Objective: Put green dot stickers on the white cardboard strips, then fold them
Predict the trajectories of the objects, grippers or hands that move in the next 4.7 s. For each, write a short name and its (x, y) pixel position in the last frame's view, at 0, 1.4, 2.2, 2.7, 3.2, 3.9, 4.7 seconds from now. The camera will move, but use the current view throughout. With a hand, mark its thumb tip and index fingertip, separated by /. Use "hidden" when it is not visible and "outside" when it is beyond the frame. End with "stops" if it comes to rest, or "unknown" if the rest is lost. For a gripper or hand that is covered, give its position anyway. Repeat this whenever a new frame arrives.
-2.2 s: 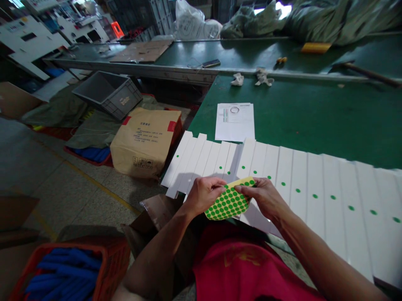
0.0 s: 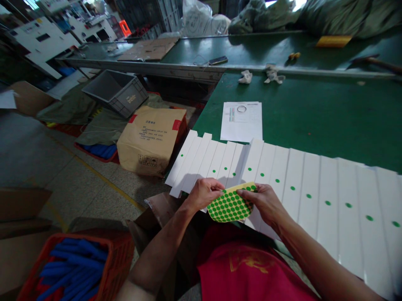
green dot sticker: (223, 191) (204, 169) stops
green dot sticker: hidden hidden hidden hidden hidden (212, 188) (188, 164)
left hand: (223, 193)/(224, 191) (213, 180)/(212, 185) (199, 163)/(200, 163) (197, 158)/(197, 158) (207, 171)/(205, 175) (210, 189)/(210, 189) (186, 165)/(185, 165)
right hand: (237, 192)/(240, 195) (232, 190)/(235, 192) (232, 191)/(236, 192) (233, 191)/(237, 194) (233, 191)/(237, 192) stops

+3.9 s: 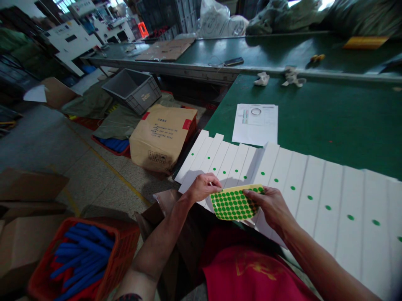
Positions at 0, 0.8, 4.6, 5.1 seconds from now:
green dot sticker: (221, 190) (197, 163) (201, 156) (201, 156)
left hand: (221, 189)/(221, 189) (196, 164)/(195, 164) unknown

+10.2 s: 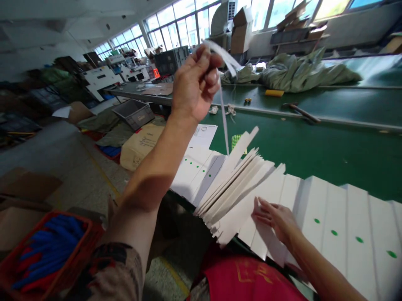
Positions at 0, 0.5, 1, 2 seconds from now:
bundle of white cardboard strips: (237, 191) (233, 194) (233, 194) (241, 198)
thin white binding strap: (221, 79) (148, 62) (166, 210) hidden
left hand: (201, 59)/(212, 49) outside (152, 222)/(154, 224) (238, 195)/(231, 187)
right hand: (257, 199)/(259, 205) (249, 211)/(256, 213) (254, 210)/(256, 212) (251, 213)/(262, 213)

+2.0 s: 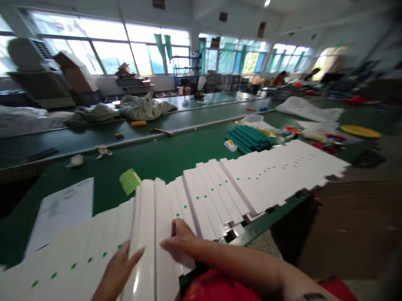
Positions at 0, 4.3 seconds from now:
bundle of white cardboard strips: (151, 242) (146, 300)
left hand: (145, 246)/(139, 241) outside

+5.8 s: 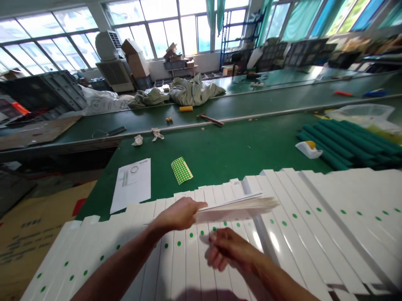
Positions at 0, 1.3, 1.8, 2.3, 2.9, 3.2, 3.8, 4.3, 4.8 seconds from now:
bundle of white cardboard strips: (223, 209) (219, 230) (222, 230) (250, 281) stops
white cardboard strip (folding box): hidden hidden (214, 215) (200, 225) (228, 231) (224, 250) outside outside (232, 269)
right hand: (212, 237)/(211, 247) (215, 220)/(218, 219) (228, 218)/(219, 209) (228, 204)/(234, 207) (242, 202)/(230, 188) (233, 226)/(221, 196) (234, 277)/(209, 222) outside/(197, 266) (231, 225)/(230, 209)

